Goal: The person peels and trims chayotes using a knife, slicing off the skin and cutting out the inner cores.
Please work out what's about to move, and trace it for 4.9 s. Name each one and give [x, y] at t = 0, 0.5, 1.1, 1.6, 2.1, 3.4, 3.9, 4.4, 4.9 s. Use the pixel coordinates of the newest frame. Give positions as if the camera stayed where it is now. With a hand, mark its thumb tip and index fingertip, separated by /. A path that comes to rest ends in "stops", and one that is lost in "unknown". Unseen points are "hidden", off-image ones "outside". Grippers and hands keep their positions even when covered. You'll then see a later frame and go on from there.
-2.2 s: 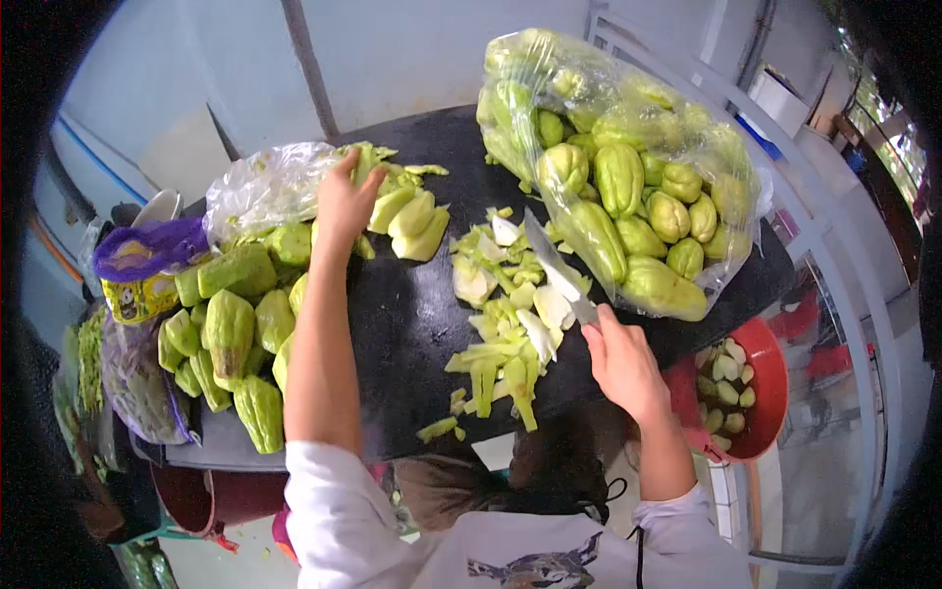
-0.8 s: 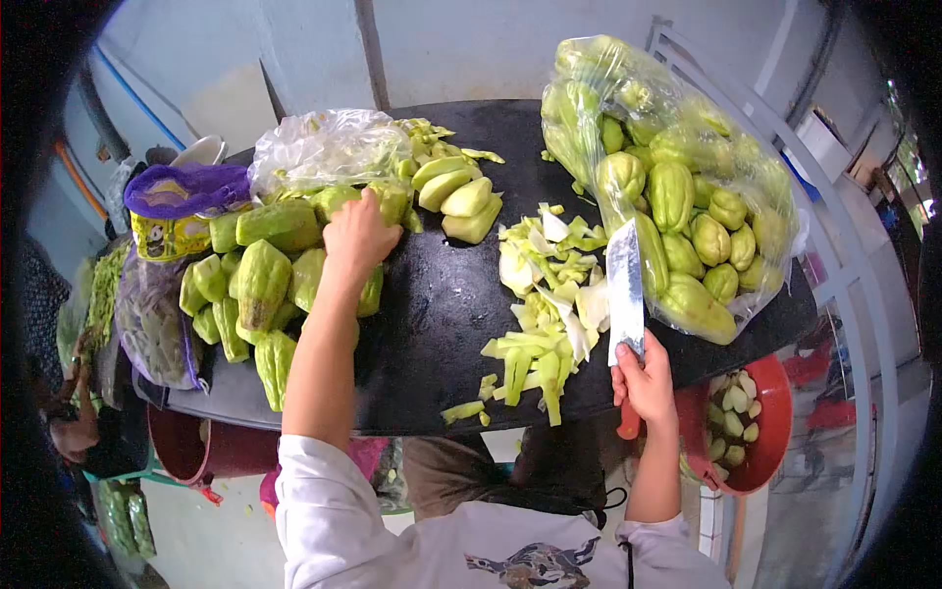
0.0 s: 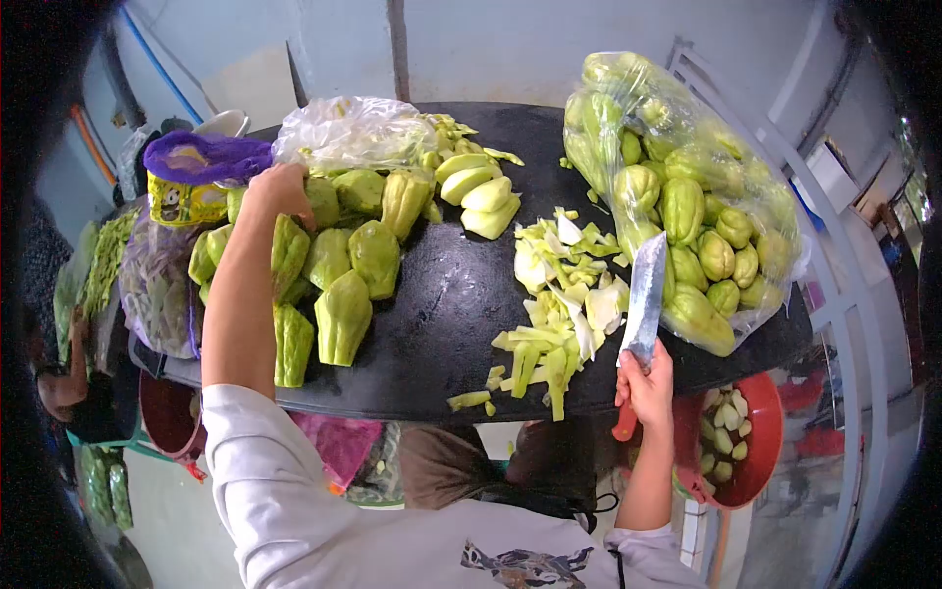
kitchen knife with red handle: [642, 318] [646, 321] [647, 321] [633, 295] [518, 259] [588, 287] [581, 275] [534, 264] [602, 247]
large green chayote: [309, 200] [309, 195] [403, 68] [523, 216] [533, 249] [552, 270] [535, 253] [549, 275] [544, 258]
left hand: [306, 225]/[301, 186] [310, 222]/[295, 184] [334, 78]/[375, 79] [495, 185]/[530, 193] [498, 221]/[537, 236] [528, 241]/[556, 247] [503, 213]/[551, 228] [517, 245]/[552, 254] [522, 233]/[564, 238]
right hand: [622, 352]/[628, 350] [622, 355]/[630, 352] [622, 357]/[630, 352] [625, 347]/[636, 343] [578, 292]/[582, 279] [613, 318]/[624, 318] [621, 313]/[631, 310] [595, 302]/[604, 298] [627, 297]/[629, 285]

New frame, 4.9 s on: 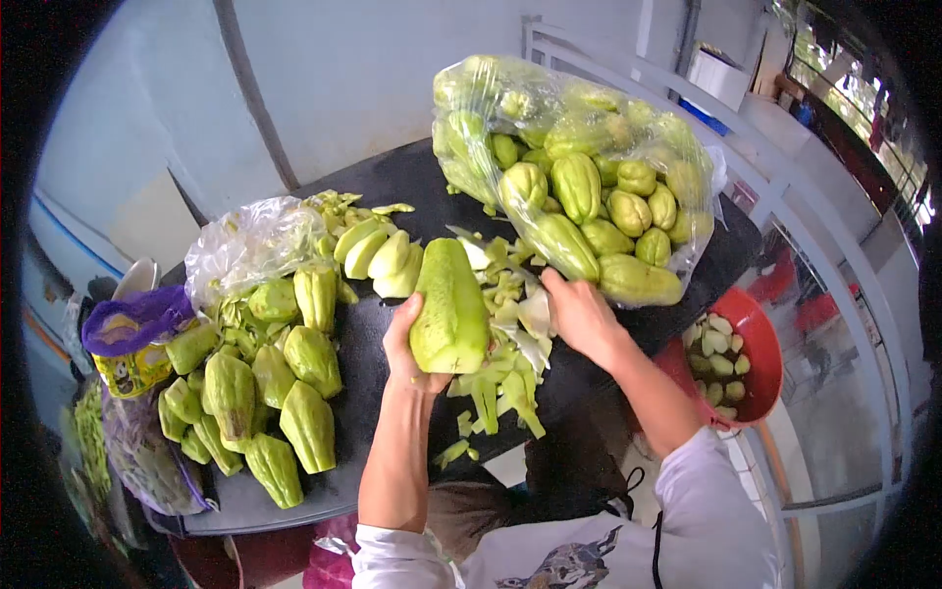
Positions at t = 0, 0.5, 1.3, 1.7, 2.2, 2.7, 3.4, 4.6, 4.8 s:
kitchen knife with red handle: [509, 261] [432, 324] [467, 306] [452, 303] [479, 277] [489, 260] [454, 295] [447, 328] [471, 311]
large green chayote: [449, 306] [421, 295] [421, 304] [442, 307] [445, 312] [429, 303] [412, 306] [442, 306] [433, 306]
left hand: [417, 294]/[462, 277] [375, 283]/[418, 267] [381, 284]/[417, 274] [401, 292]/[428, 278] [407, 296]/[443, 278] [376, 293]/[430, 267] [365, 284]/[403, 267] [401, 287]/[434, 276] [390, 287]/[429, 271]
right hand: [553, 296]/[550, 285] [487, 322]/[504, 314] [520, 317]/[524, 311] [510, 321]/[519, 313] [516, 300]/[530, 294] [535, 300]/[533, 284] [496, 315]/[506, 304] [500, 326]/[517, 318] [524, 316]/[529, 310]

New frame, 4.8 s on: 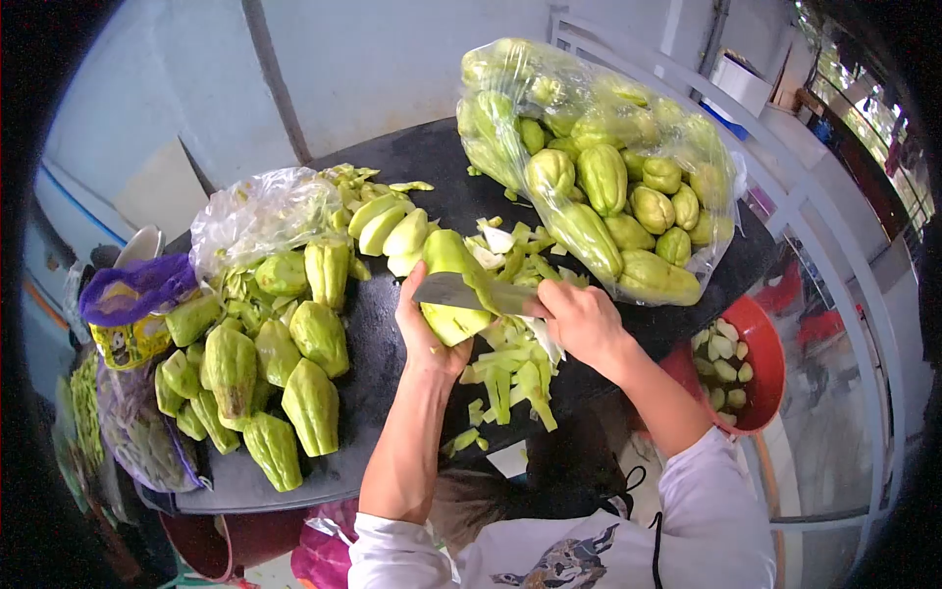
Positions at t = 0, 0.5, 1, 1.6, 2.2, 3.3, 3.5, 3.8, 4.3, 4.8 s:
kitchen knife with red handle: [492, 296] [503, 287] [513, 264] [521, 239] [439, 320] [484, 295] [506, 280] [489, 274] [516, 246] [455, 311]
large green chayote: [455, 289] [469, 293] [491, 299] [440, 281] [444, 289] [456, 290] [456, 288] [478, 294] [450, 284] [443, 279]
left hand: [411, 266]/[452, 252] [432, 273]/[459, 262] [450, 275]/[490, 268] [392, 266]/[439, 244] [397, 277]/[438, 258] [413, 281]/[449, 260] [402, 274]/[443, 253] [431, 284]/[470, 263] [401, 280]/[452, 248] [401, 269]/[441, 247]
right hand: [545, 305]/[552, 300] [549, 312]/[563, 306] [553, 293]/[558, 286] [561, 286]/[563, 273] [489, 311]/[510, 305] [544, 307]/[553, 300] [546, 300]/[559, 295] [542, 296]/[554, 288] [563, 291]/[561, 281] [508, 309]/[525, 303]

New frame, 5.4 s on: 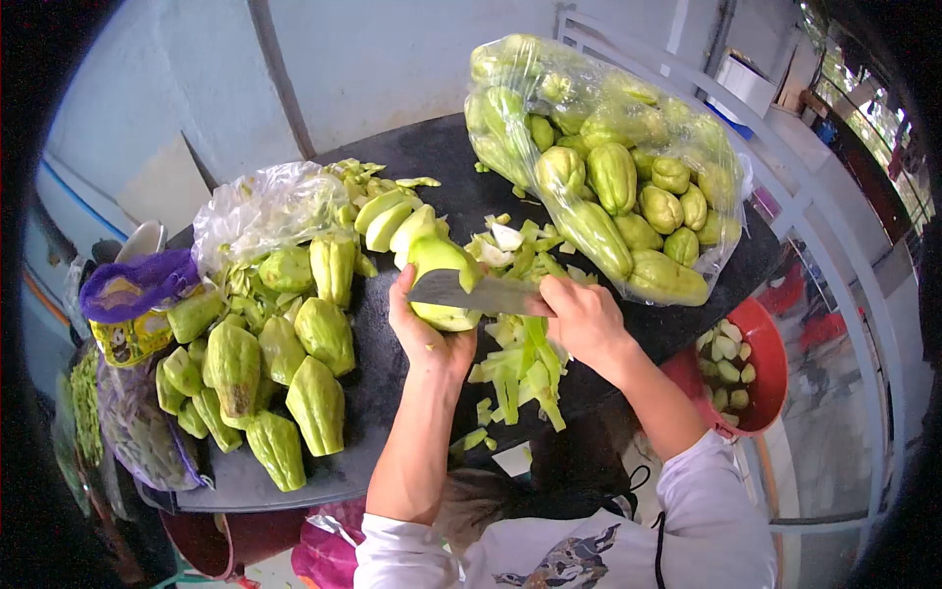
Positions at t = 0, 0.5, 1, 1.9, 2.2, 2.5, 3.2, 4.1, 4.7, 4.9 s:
kitchen knife with red handle: [487, 294] [495, 291] [497, 268] [530, 256] [535, 242] [499, 280] [508, 240] [456, 317] [500, 288] [504, 288]
large green chayote: [445, 284] [460, 281] [484, 289] [476, 282] [481, 284] [473, 283] [480, 289] [461, 274] stops
left hand: [403, 269]/[438, 246] [414, 273]/[449, 252] [443, 277]/[474, 257] [432, 281]/[477, 250] [432, 275]/[473, 248] [425, 276]/[468, 246] [442, 284]/[488, 253] [418, 263]/[458, 243] [414, 265]/[442, 248] [423, 263]/[446, 246]
right hand: [532, 303]/[551, 298] [553, 308]/[563, 301] [540, 293]/[556, 288] [565, 289]/[578, 285] [579, 279]/[579, 269] [558, 310]/[563, 298] [560, 274]/[565, 269] [516, 305]/[540, 302] [547, 294]/[559, 289] [547, 298]/[559, 292]

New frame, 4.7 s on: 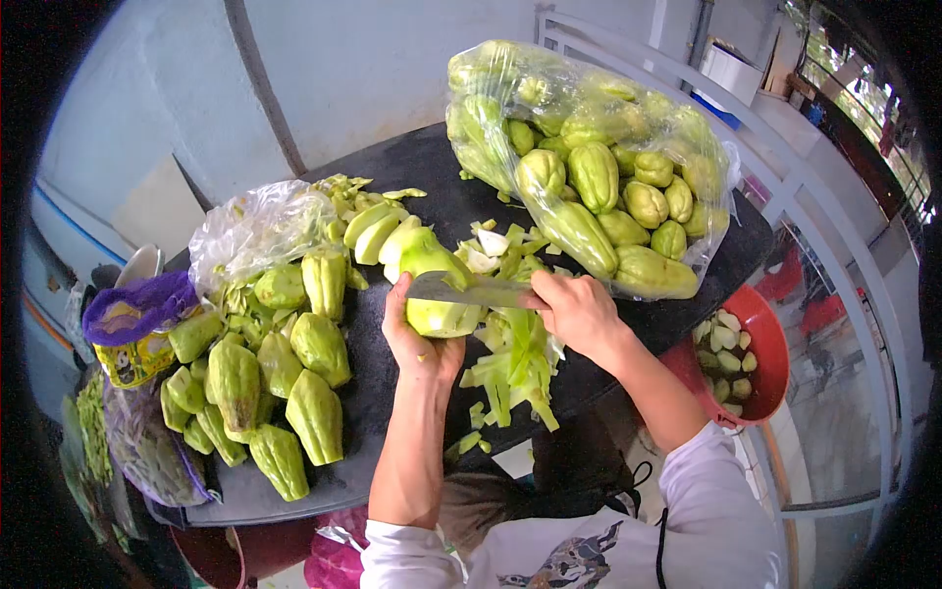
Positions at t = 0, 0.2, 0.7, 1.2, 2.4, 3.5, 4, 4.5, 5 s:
kitchen knife with red handle: [484, 293] [488, 293] [493, 292] [486, 275] [510, 239] [469, 295] [483, 291] [491, 271] [494, 239]
large green chayote: [439, 287] [444, 286] [439, 285] [459, 291] [434, 283] [431, 284] [451, 288] [454, 289] [423, 282]
left hand: [397, 277]/[424, 258] [404, 274]/[428, 256] [396, 278]/[429, 257] [420, 281]/[448, 262] [389, 278]/[426, 246] [392, 278]/[420, 260] [413, 284]/[445, 261] [409, 277]/[445, 257] [371, 276]/[418, 249]
right hand: [530, 296]/[542, 291] [531, 300]/[543, 294] [538, 301]/[551, 292] [532, 294]/[546, 287] [555, 279]/[556, 277] [523, 302]/[537, 297] [535, 305]/[552, 300] [537, 289]/[547, 282] [540, 281]/[546, 272]

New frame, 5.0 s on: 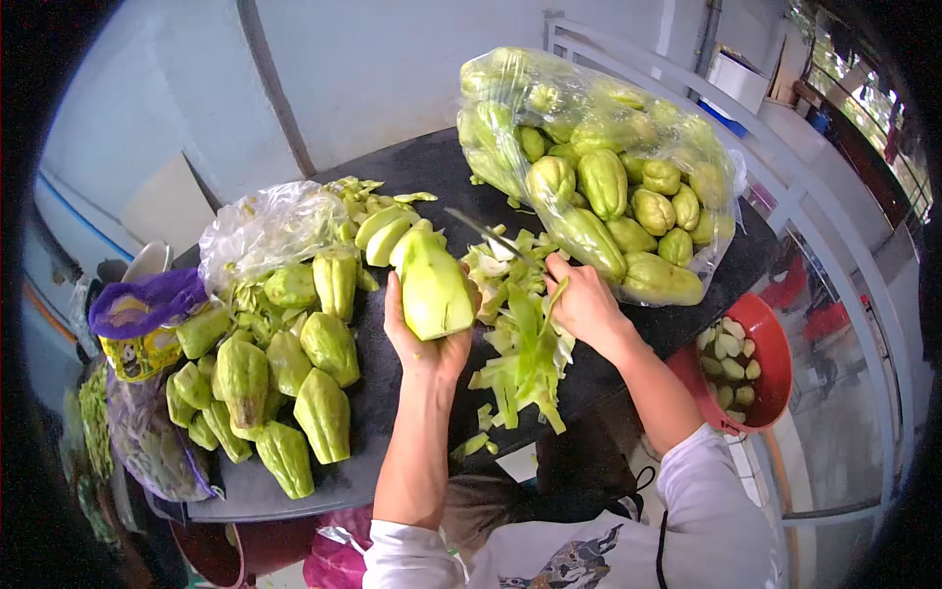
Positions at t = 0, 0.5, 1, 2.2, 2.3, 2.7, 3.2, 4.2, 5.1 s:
kitchen knife with red handle: [505, 243] [443, 319] [485, 290] [516, 243] [520, 242] [492, 259] [477, 292] [477, 307] [509, 274]
large green chayote: [436, 284] [447, 286] [450, 289] [434, 284] [432, 286] [435, 292] [439, 295] [459, 299] [481, 298]
left hand: [385, 277]/[431, 251] [407, 275]/[439, 258] [405, 282]/[443, 262] [384, 276]/[438, 252] [380, 276]/[420, 252] [395, 275]/[430, 257] [398, 276]/[431, 262] [416, 281]/[451, 271] [435, 279]/[471, 264]
right hand: [549, 285]/[555, 277] [495, 307]/[519, 301] [531, 299]/[546, 294] [555, 282]/[556, 271] [548, 280]/[549, 268] [527, 297]/[535, 291] [520, 313]/[536, 305] [528, 310]/[544, 306] [552, 293]/[562, 287]

